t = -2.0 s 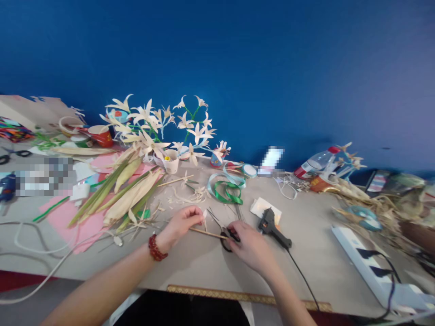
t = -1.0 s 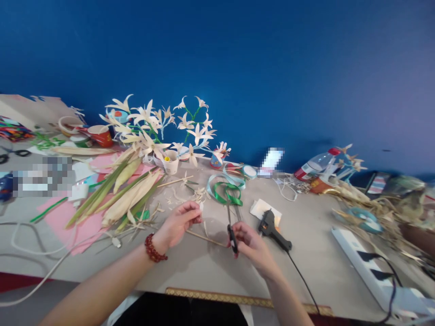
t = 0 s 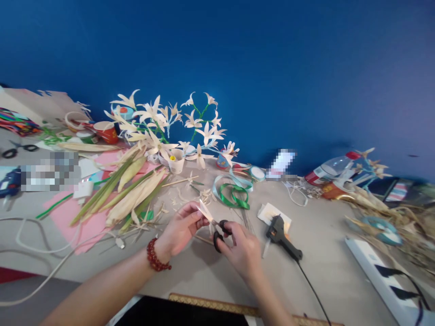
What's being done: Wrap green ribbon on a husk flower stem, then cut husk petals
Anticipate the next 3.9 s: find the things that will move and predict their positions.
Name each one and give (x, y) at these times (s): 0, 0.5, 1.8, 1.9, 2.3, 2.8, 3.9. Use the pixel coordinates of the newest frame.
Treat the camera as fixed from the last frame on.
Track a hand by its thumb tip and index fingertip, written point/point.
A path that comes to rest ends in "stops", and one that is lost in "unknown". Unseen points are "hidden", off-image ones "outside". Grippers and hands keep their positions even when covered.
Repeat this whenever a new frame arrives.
black-handled scissors: (215, 225) (214, 225) (216, 230) (216, 230) (215, 229) (216, 229) (233, 239)
right hand: (218, 235)/(222, 229) (218, 235)/(222, 230) (214, 244)/(223, 241) (214, 244)/(223, 241) (212, 243)/(223, 241) (213, 244)/(225, 242) (238, 248)/(242, 245)

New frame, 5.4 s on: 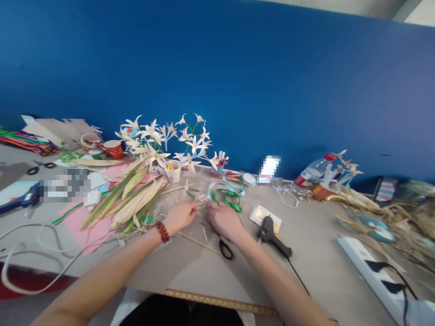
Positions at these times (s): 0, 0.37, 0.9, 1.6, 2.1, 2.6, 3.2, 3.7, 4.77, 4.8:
small corn husk piece: (198, 206) (199, 204) (190, 214) (205, 223) (204, 221) (205, 225) (208, 228) (206, 225) hidden hidden
left hand: (196, 211)/(196, 215) (196, 206)/(199, 208) (186, 213)/(187, 217) (184, 206)/(184, 209) (189, 222)/(194, 221) (194, 222)/(198, 220) (208, 221)/(205, 227) (206, 220)/(205, 229) (167, 203)/(168, 204) (169, 205)/(170, 206)
right hand: (211, 215)/(210, 213) (215, 219)/(210, 210) (204, 236)/(196, 231) (207, 233)/(207, 236) (209, 225)/(206, 230) (208, 231)/(211, 236) (211, 228)/(212, 232) (211, 230)/(212, 234) (213, 223)/(212, 228) (212, 223)/(212, 228)

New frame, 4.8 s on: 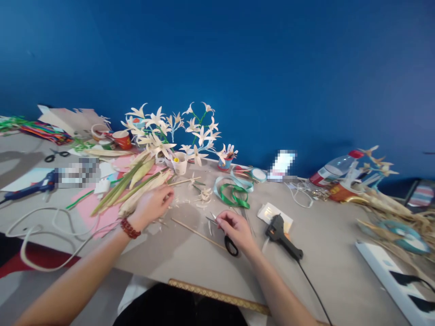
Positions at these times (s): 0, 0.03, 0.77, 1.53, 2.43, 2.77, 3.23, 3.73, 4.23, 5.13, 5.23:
long corn husk strip: hidden hidden hidden (192, 199) (229, 211) (224, 214) stops
left hand: (171, 195)/(173, 197) (173, 197)/(175, 199) (144, 191)/(141, 193) (183, 212)/(181, 214) (222, 221)/(216, 225) (219, 220)/(215, 223) (220, 223)/(217, 224) (217, 220)/(214, 222) (218, 219)/(215, 221) (221, 223)/(214, 224) (220, 222)/(214, 224)
right hand: (218, 219)/(217, 223) (217, 219)/(217, 223) (214, 222)/(215, 228) (208, 227)/(207, 226) (220, 217)/(221, 221) (219, 220)/(219, 223) (219, 219)/(222, 222) (220, 224)/(222, 224) (221, 222)/(222, 222) (221, 226)/(222, 226) (221, 226)/(222, 226)

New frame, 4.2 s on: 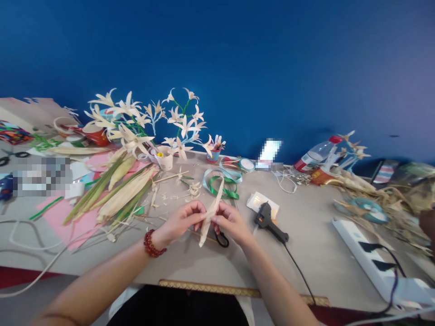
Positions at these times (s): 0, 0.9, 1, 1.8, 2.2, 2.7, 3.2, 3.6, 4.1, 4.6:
long corn husk strip: (212, 210) (212, 211) (213, 210) (212, 211) (213, 209) (242, 197) (258, 202) (235, 210) (224, 200) (216, 187)
left hand: (207, 214)/(205, 216) (210, 218)/(204, 220) (210, 218)/(204, 219) (209, 219)/(205, 219) (204, 219)/(203, 221) (185, 207)/(186, 209) unknown
right hand: (211, 217)/(212, 217) (211, 221)/(212, 221) (211, 221)/(212, 220) (209, 222)/(212, 222) (209, 220)/(211, 223) (245, 199)/(248, 202) (246, 196)/(244, 201) (221, 207)/(220, 214) (229, 197)/(225, 202) (217, 235)/(217, 234)

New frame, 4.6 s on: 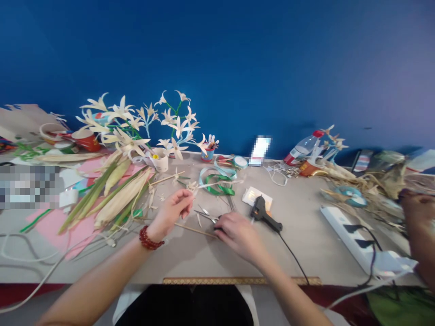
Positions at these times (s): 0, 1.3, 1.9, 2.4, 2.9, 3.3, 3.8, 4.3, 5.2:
long corn husk strip: (212, 185) (226, 224) (230, 215) (223, 208) (227, 225) (227, 216) (216, 199) (232, 196) (211, 203)
thin wooden stick: (193, 230) (188, 193) (192, 193) (197, 192) (192, 200) (192, 199) (202, 193) (193, 196) (196, 195)
left hand: (193, 196)/(191, 200) (201, 209)/(197, 215) (201, 212)/(202, 216) (202, 212)/(201, 217) (195, 218)/(200, 216) (198, 215)/(202, 215) (200, 213)/(198, 216) stops
right hand: (216, 230)/(216, 229) (204, 214)/(203, 222) (205, 209)/(205, 224) (206, 209)/(202, 223) (206, 217)/(203, 221) (203, 215)/(204, 227) (211, 209)/(212, 226) (203, 214)/(201, 226) (204, 214)/(204, 229)

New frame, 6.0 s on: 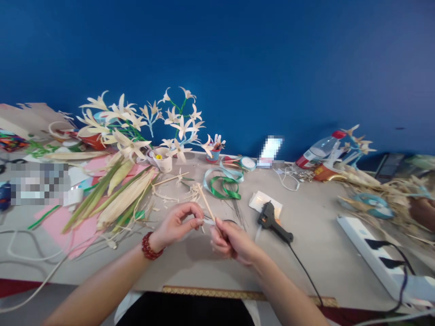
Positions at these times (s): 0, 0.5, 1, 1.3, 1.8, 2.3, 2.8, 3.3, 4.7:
long corn husk strip: (209, 220) (208, 223) (217, 214) (224, 205) (207, 223) (216, 215) (211, 219) (208, 205) (191, 199)
thin wooden stick: (208, 206) (199, 211) (233, 194) (208, 201) (199, 208) (196, 206) (214, 202) (215, 192) (210, 203)
left hand: (202, 220)/(200, 222) (203, 223)/(204, 223) (200, 215)/(198, 216) (202, 214)/(199, 215) (203, 222)/(203, 223) (204, 218)/(203, 219) (203, 219)/(200, 219) (196, 209)/(194, 211) (197, 213)/(197, 214)
right hand: (216, 218)/(224, 243) (210, 220)/(219, 244) (236, 208)/(246, 235) (217, 218)/(222, 230) (211, 220)/(221, 242) (207, 224)/(215, 237) (221, 216)/(231, 240) (228, 204)/(227, 209) (222, 224)/(223, 223)

